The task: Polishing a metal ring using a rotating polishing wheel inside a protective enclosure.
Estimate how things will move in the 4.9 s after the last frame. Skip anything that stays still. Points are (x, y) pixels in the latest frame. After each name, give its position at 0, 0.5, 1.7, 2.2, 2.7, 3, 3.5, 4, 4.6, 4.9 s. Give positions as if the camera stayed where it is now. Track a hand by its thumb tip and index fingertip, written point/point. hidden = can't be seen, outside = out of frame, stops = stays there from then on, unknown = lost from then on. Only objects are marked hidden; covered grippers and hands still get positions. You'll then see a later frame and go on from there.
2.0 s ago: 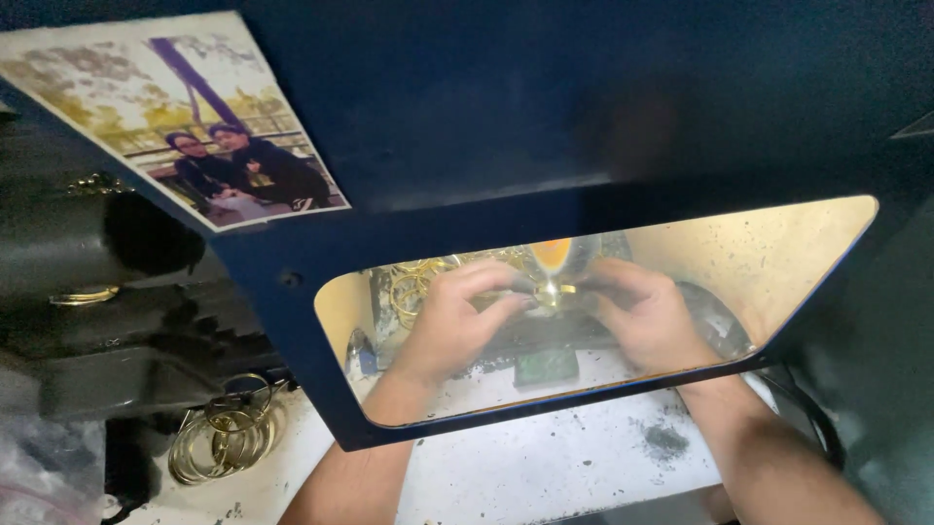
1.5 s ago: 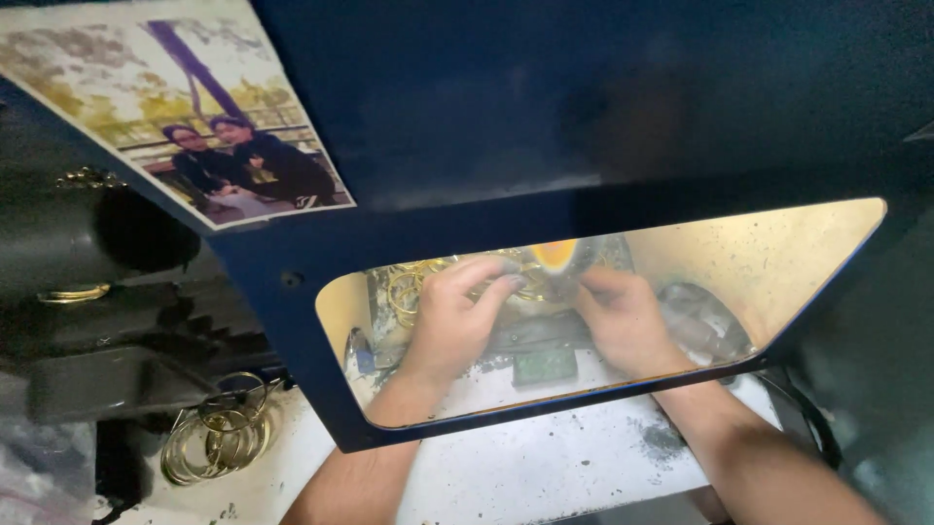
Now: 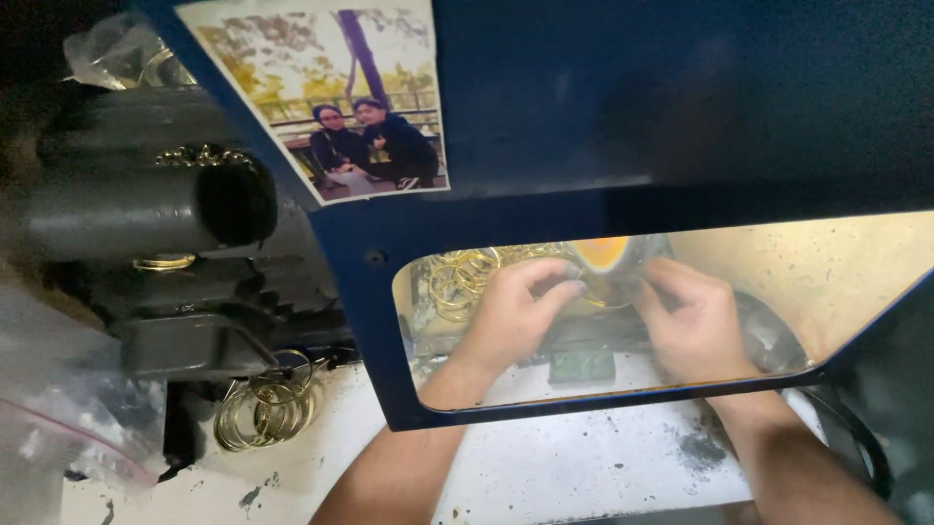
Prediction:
gold metal bangle: (607, 293) (605, 291) (595, 294) (578, 366) (580, 385) (581, 389) (587, 364) (591, 297) (590, 315) (579, 346)
left hand: (582, 283)/(583, 270) (580, 283)/(581, 269) (570, 281)/(583, 277) (570, 368)/(581, 354) (580, 390)/(591, 377) (579, 391)/(588, 374) (581, 370)/(586, 352) (568, 284)/(571, 273) (563, 314)/(574, 303) (580, 333)/(584, 306)
right hand: (629, 281)/(617, 273) (625, 278)/(612, 294) (612, 279)/(597, 287) (610, 406)/(594, 406) (592, 419)/(626, 433) (593, 429)/(623, 436) (610, 392)/(582, 386) (604, 290)/(599, 272) (616, 329)/(601, 321) (608, 368)/(592, 365)

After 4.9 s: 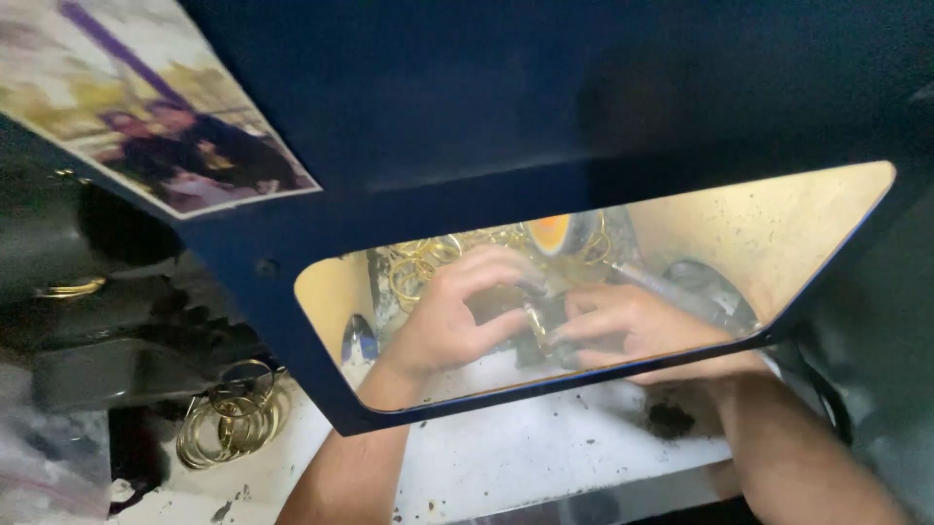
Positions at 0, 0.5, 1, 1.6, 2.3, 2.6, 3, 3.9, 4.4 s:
gold metal bangle: (539, 330) (544, 376) (546, 379) (546, 386) (550, 315) (561, 274) (557, 276) (552, 363) (559, 381)
left hand: (538, 316)/(541, 289) (538, 347)/(547, 273) (541, 370)/(553, 292) (539, 362)/(549, 286) (538, 312)/(547, 303) (536, 269)/(546, 257) (521, 261)/(538, 250) (545, 355)/(550, 351) (550, 367)/(576, 315)
right hand: (570, 349)/(554, 347) (601, 393)/(621, 407) (612, 400)/(634, 401) (599, 421)/(641, 409) (581, 335)/(556, 329) (584, 271)/(569, 250) (585, 264)/(569, 258) (592, 420)/(557, 418) (591, 417)/(550, 419)

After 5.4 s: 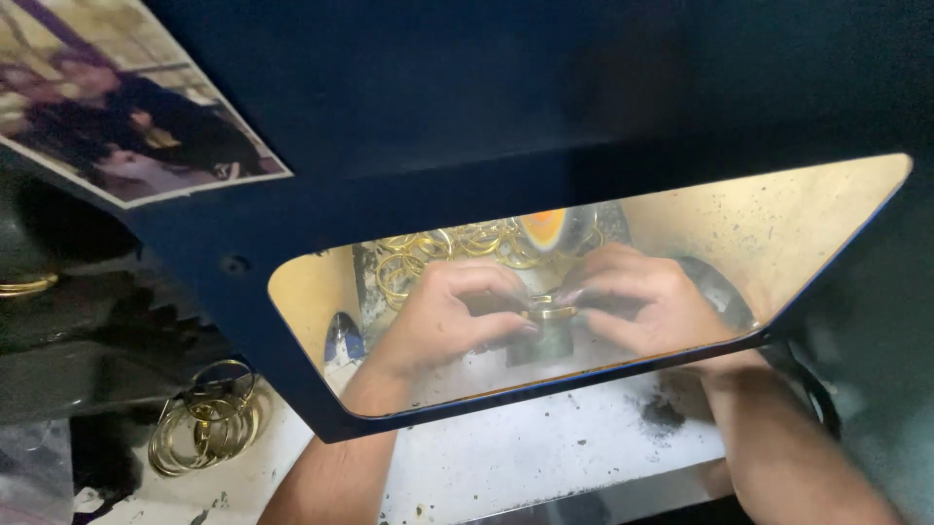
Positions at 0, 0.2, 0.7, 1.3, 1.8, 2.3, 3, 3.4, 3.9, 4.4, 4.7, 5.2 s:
gold metal bangle: (550, 311) (549, 297) (544, 269) (557, 263) (550, 265) (532, 376) (530, 395) (519, 377) (523, 375) (502, 360) (513, 352) (540, 302)
green polishing compound block: (540, 346) (540, 346) (540, 346) (540, 346) (540, 346) (540, 346) (551, 342) (579, 274) (537, 276) (563, 333) (558, 352) (558, 352)
left hand: (539, 325)/(531, 315) (534, 311)/(535, 303) (519, 259)/(531, 245) (536, 268)/(549, 255) (523, 255)/(533, 238) (530, 382)/(545, 360) (517, 388)/(526, 378) (515, 375)/(524, 356) (524, 376)/(532, 352) (522, 346)/(532, 334) (534, 332)/(538, 324) (520, 293)/(532, 274)
right hand: (577, 312)/(565, 302) (574, 299)/(565, 287) (555, 254)/(550, 240) (574, 267)/(564, 251) (568, 258)/(551, 254) (553, 408)/(586, 412) (543, 354)/(533, 327) (582, 288)/(575, 264) (533, 274)/(523, 271) (556, 345)/(544, 310) (545, 332)/(538, 309) (560, 310)/(558, 291)

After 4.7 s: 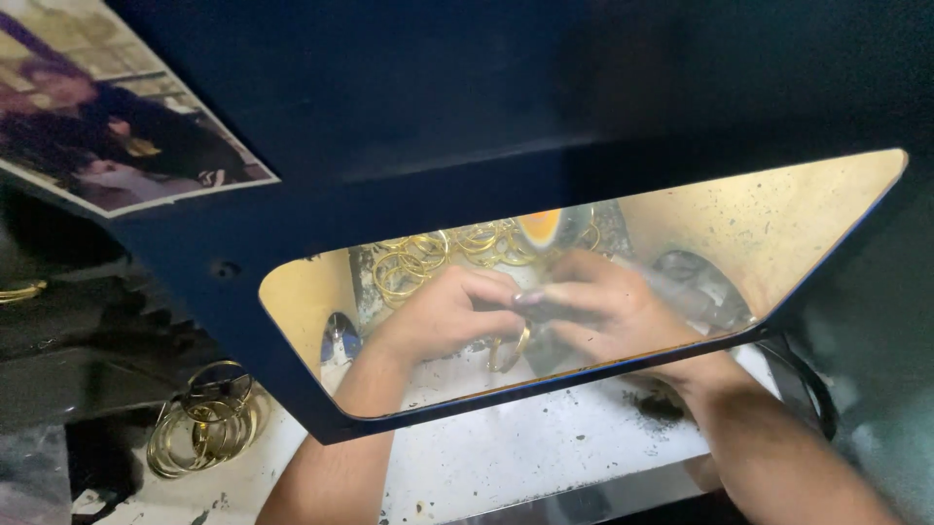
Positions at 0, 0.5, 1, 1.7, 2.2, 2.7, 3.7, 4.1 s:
gold metal bangle: (509, 347) (536, 297) (545, 265) (541, 283) (545, 274) stops
left hand: (530, 327)/(534, 319) (516, 289)/(527, 269) (524, 267)/(529, 257) (533, 265)/(530, 249) (533, 255)/(510, 244) (539, 263)/(509, 255) (543, 265)/(524, 264) (535, 258)/(525, 277)
right hand: (542, 327)/(534, 304) (556, 305)/(554, 286) (569, 261)/(559, 249) (548, 315)/(534, 280) (545, 287)/(544, 259) (554, 310)/(553, 274) (544, 313)/(540, 287) (541, 299)/(541, 287)

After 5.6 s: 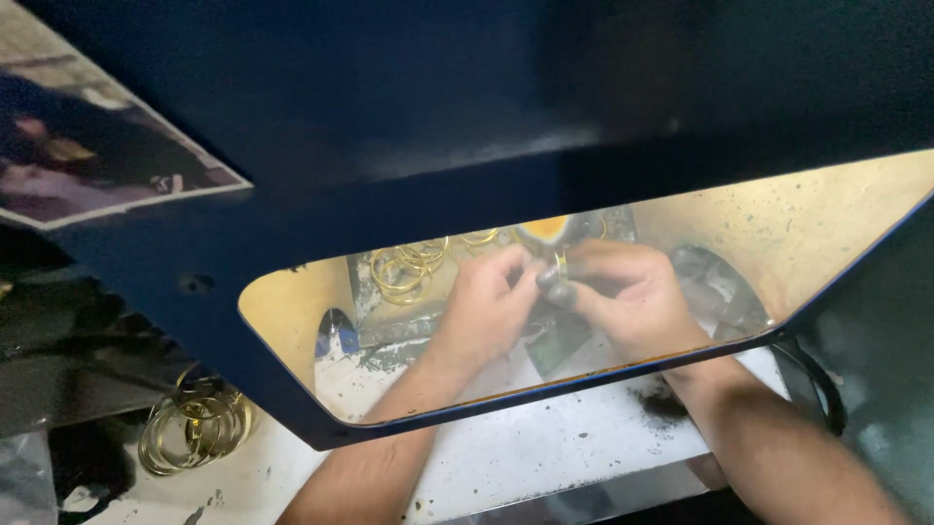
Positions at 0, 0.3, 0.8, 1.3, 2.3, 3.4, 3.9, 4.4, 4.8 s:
gold metal bangle: (560, 270) (555, 268) (563, 277) (544, 272) (543, 276) (544, 260) (540, 260) (544, 350) (547, 361)
left hand: (539, 267)/(531, 291) (534, 270)/(533, 288) (552, 279)/(537, 290) (534, 252)/(529, 246) (530, 268)/(533, 244) (523, 259)/(531, 231) (518, 246)/(530, 228) (534, 345)/(567, 317) (548, 344)/(570, 312)
right hand: (541, 286)/(547, 293) (538, 279)/(541, 289) (556, 310)/(555, 309) (547, 305)/(529, 294) (555, 295)/(552, 282) (561, 259)/(554, 254) (550, 258)/(536, 250) (570, 387)/(604, 395) (565, 388)/(593, 398)

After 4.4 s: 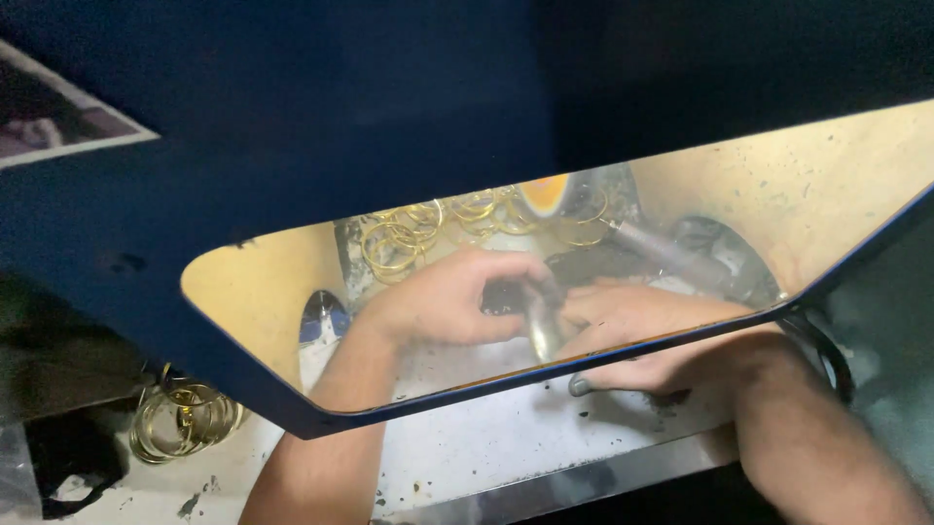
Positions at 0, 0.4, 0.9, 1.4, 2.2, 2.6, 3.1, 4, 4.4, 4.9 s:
gold metal bangle: (543, 330) (547, 341) (547, 334) (544, 342) (542, 279) (546, 254) (555, 254) stops
left hand: (533, 325)/(567, 295) (547, 324)/(571, 290) (549, 348)/(562, 273) (539, 335)/(559, 271) (530, 265)/(539, 230) (548, 227)/(527, 221) (546, 224)/(528, 218) (535, 223)/(517, 209) stops
right hand: (570, 368)/(606, 374) (566, 369)/(594, 378) (592, 355)/(555, 350) (602, 368)/(622, 377) (582, 323)/(546, 305) (583, 296)/(548, 274) (585, 288)/(549, 255) (582, 276)/(548, 254) (586, 270)/(556, 253) (567, 280)/(540, 249)

